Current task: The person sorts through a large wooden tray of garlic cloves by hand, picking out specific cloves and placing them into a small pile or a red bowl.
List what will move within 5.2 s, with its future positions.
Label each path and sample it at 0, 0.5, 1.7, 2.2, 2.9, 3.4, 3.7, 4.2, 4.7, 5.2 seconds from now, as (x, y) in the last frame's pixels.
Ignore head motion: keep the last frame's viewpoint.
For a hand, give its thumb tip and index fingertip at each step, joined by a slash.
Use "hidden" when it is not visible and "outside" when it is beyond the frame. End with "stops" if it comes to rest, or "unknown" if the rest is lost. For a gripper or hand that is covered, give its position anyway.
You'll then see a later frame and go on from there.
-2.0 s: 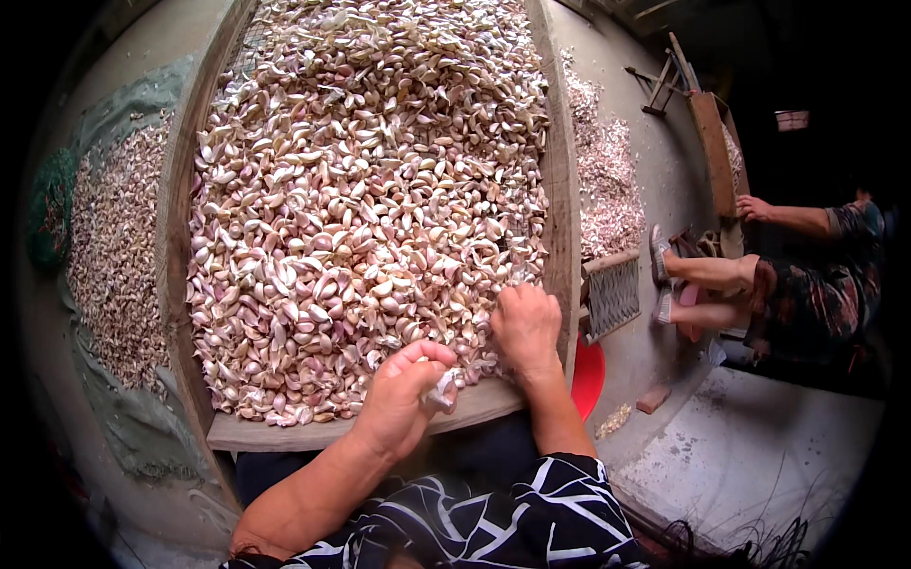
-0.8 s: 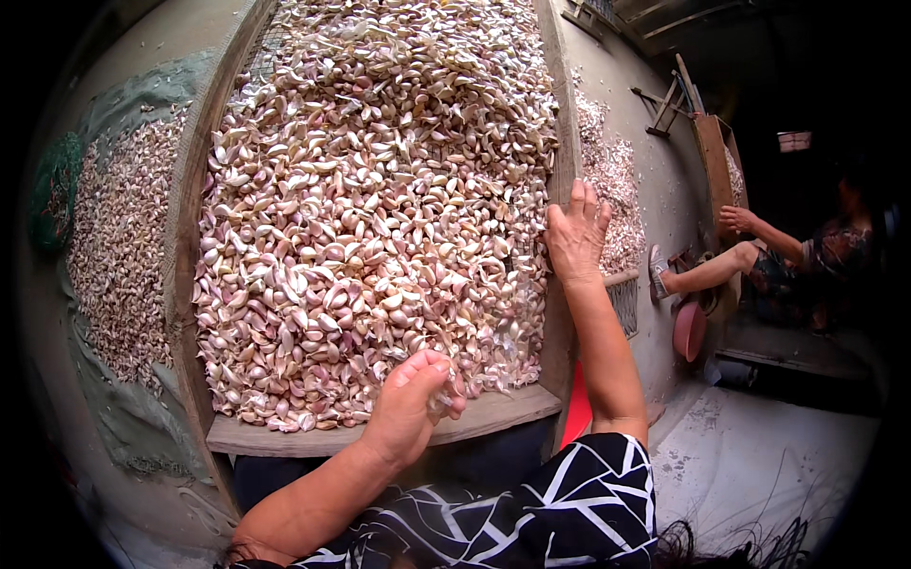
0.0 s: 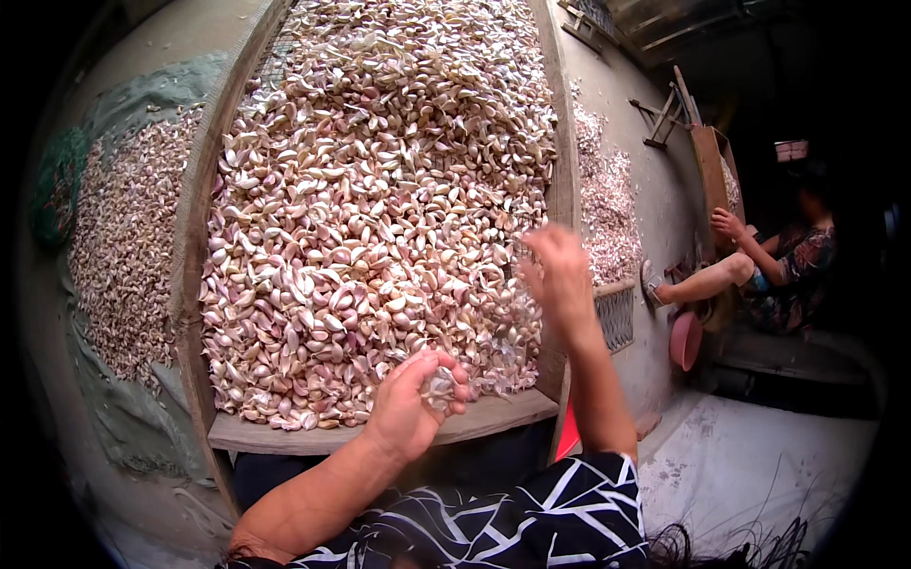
handful of thin garlic cloves: (440, 388) (434, 387) (433, 387) (440, 390) (437, 390) (431, 384) (432, 389) (437, 389) (441, 408) (468, 433)
left hand: (432, 357)/(446, 361) (431, 360)/(443, 363) (430, 360)/(441, 365) (437, 359)/(447, 369) (435, 356)/(445, 367) (419, 352)/(431, 360) (422, 353)/(435, 364) (428, 353)/(438, 365) (434, 369)/(445, 380) (464, 395)/(475, 405)
right hand: (530, 264)/(530, 245) (553, 171)/(554, 171) (426, 258)/(421, 238) (495, 194)/(502, 191) (462, 278)/(466, 267) (457, 383)/(457, 363) (523, 277)/(523, 266) (513, 247)/(518, 241) (503, 273)/(507, 258) (457, 279)/(466, 255)

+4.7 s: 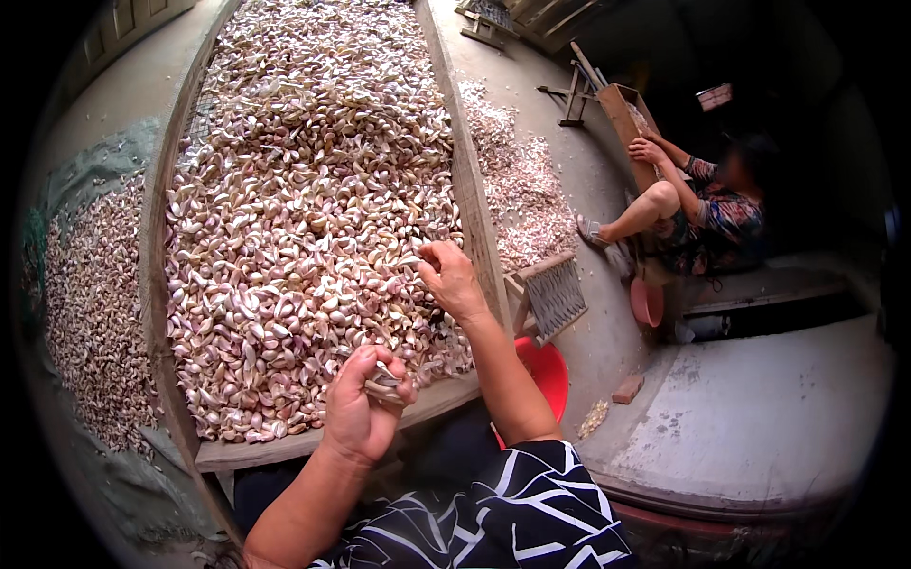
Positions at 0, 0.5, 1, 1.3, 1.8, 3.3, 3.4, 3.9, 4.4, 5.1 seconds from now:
handful of thin garlic cloves: (383, 384) (409, 400) (417, 387) (413, 380) (403, 380) (349, 358) (364, 356) (353, 360) (373, 366) (364, 366)
left hand: (368, 350)/(380, 358) (396, 363)/(409, 372) (402, 351)/(416, 360) (401, 346)/(414, 353) (392, 347)/(405, 358) (330, 325)/(344, 330) (345, 325)/(357, 330) (336, 326)/(349, 332) (355, 332)/(367, 339) (351, 334)/(368, 339)
right hand: (424, 262)/(425, 249) (382, 276)/(386, 253) (370, 229)/(383, 205) (321, 205)/(340, 176) (373, 203)/(377, 191) (353, 232)/(352, 211) (337, 190)/(342, 167) (291, 242)/(291, 226) (332, 248)/(323, 230) (257, 279)/(229, 272)

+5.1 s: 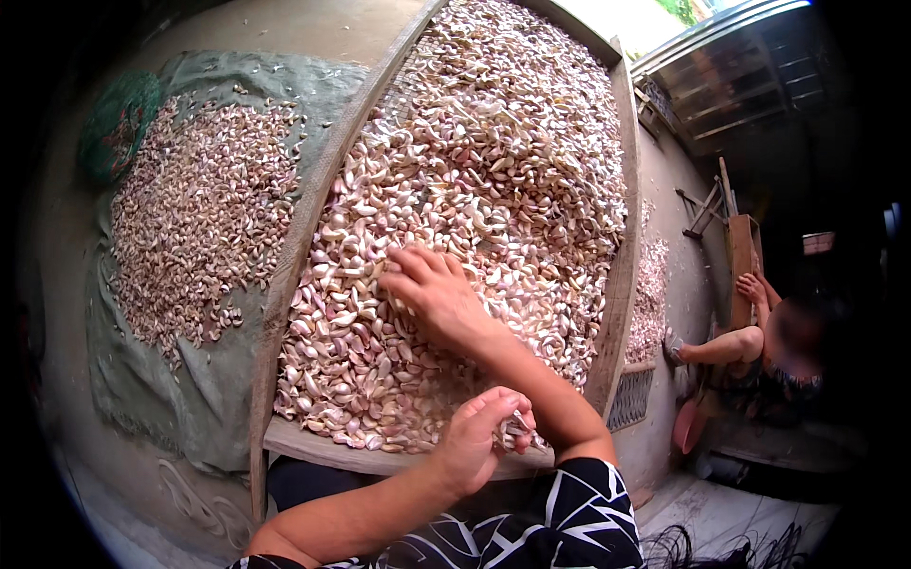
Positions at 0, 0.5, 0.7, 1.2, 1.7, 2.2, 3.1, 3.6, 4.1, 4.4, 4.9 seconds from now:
left hand: (512, 397)/(524, 407) (517, 396)/(529, 409) (516, 397)/(528, 409) (518, 398)/(532, 410) (512, 391)/(524, 400) (509, 386)/(524, 382) (511, 395)/(525, 405) (508, 392)/(523, 399) (506, 389)/(520, 397) (508, 389)/(521, 399) (510, 392)/(526, 402)
right hand: (415, 293)/(389, 273) (485, 254)/(494, 253) (454, 230)/(470, 228) (496, 291)/(497, 282) (534, 316)/(528, 328) (520, 385)/(515, 343) (508, 327)/(515, 300) (512, 328)/(510, 305) (520, 332)/(516, 316) (534, 334)/(528, 320) (465, 317)/(469, 299)

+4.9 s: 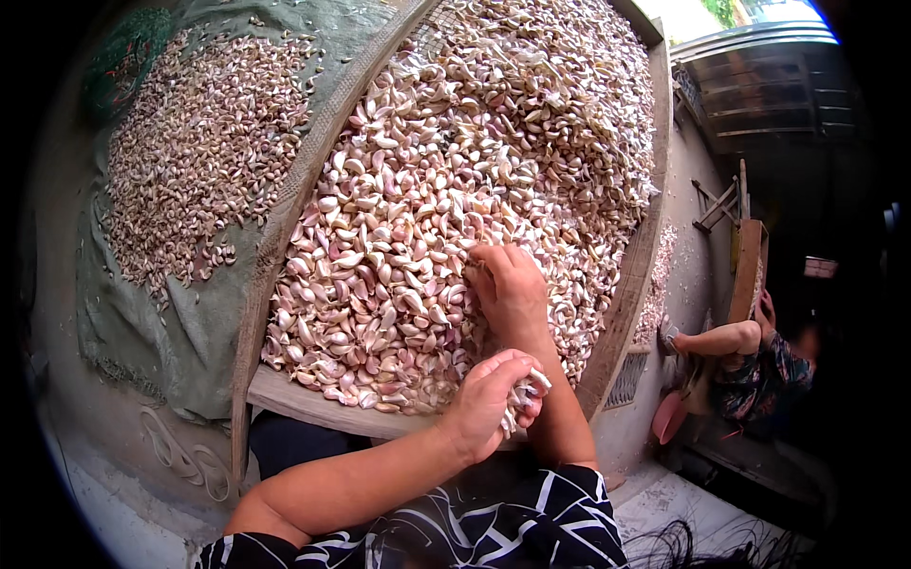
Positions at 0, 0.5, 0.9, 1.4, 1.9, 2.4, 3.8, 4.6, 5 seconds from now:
handful of thin garlic cloves: (522, 400) (527, 401) (524, 400) (526, 396) (509, 377) (507, 374) (523, 397) (504, 380) (494, 387)
left hand: (524, 359)/(539, 371) (528, 362)/(541, 372) (527, 362)/(541, 370) (528, 357)/(541, 367) (510, 333)/(527, 342) (503, 328)/(523, 338) (528, 358)/(544, 369) (503, 338)/(524, 350) (489, 339)/(512, 352)
right hand: (481, 272)/(488, 253) (508, 242)/(511, 244) (472, 214)/(480, 204) (532, 188)/(533, 190) (520, 188)/(528, 190) (541, 244)/(540, 232) (431, 269)/(427, 256) (415, 77)/(414, 74) (474, 57)/(470, 61)

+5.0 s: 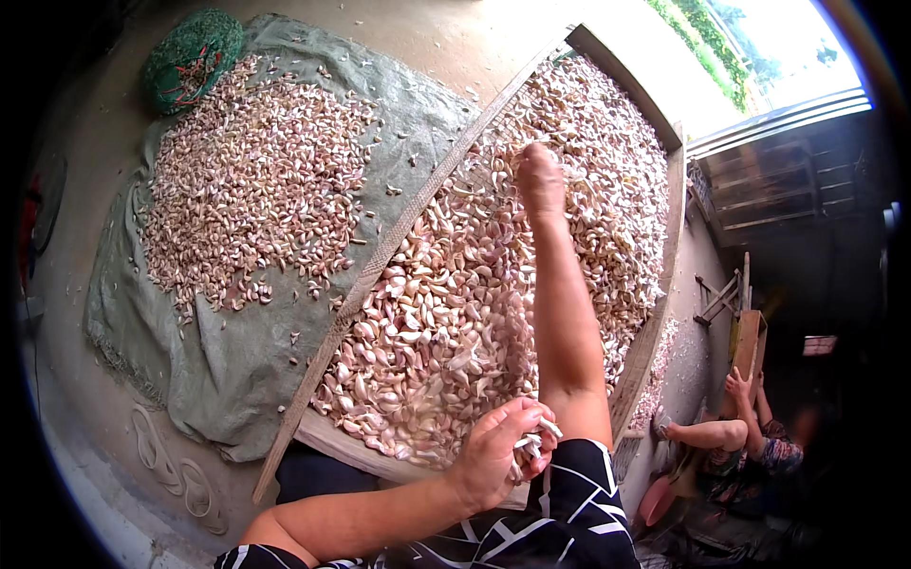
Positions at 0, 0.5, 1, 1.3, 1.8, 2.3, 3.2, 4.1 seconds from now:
handful of thin garlic cloves: (531, 444) (523, 442) (520, 442) (520, 439) (512, 423) (524, 432) (533, 429) (528, 421)
left hand: (532, 408)/(547, 418) (524, 403)/(535, 417) (524, 404)/(535, 417) (524, 404)/(535, 414) (520, 388)/(542, 394) (525, 399)/(534, 405) (531, 399)/(542, 403) (528, 389)/(539, 393)
right hand: (529, 164)/(525, 168) (543, 172)/(540, 168) (551, 211)/(553, 210) (579, 250)/(578, 252) (534, 425)/(545, 416) (574, 328)/(581, 314) (574, 320)/(566, 316) (568, 272)/(569, 270)

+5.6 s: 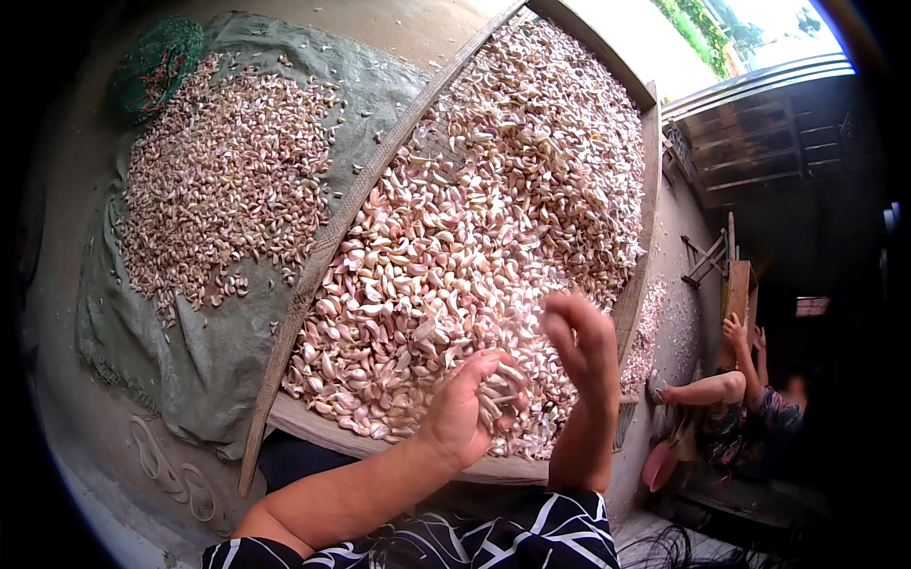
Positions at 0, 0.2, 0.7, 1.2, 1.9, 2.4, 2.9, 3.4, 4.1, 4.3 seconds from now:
handful of thin garlic cloves: (500, 394) (512, 400) (513, 412) (515, 413) (498, 415) (516, 455) (577, 529) hidden hidden hidden
left hand: (492, 359)/(510, 364) (507, 362)/(523, 372) (506, 371)/(523, 381) (511, 376)/(526, 382) (498, 377)/(511, 388) (520, 421)/(530, 428) (594, 511)/(594, 515) (585, 537)/(587, 531) (539, 483)/(528, 505) (543, 475)/(532, 499)
right hand: (541, 321)/(546, 298) (519, 222)/(540, 206) (468, 307)/(465, 301) (507, 227)/(515, 216) (502, 239)/(507, 241) (597, 432)/(593, 425) (560, 560)/(558, 558) (551, 567)/(549, 564) (541, 553)/(540, 548) (529, 548)/(528, 543)

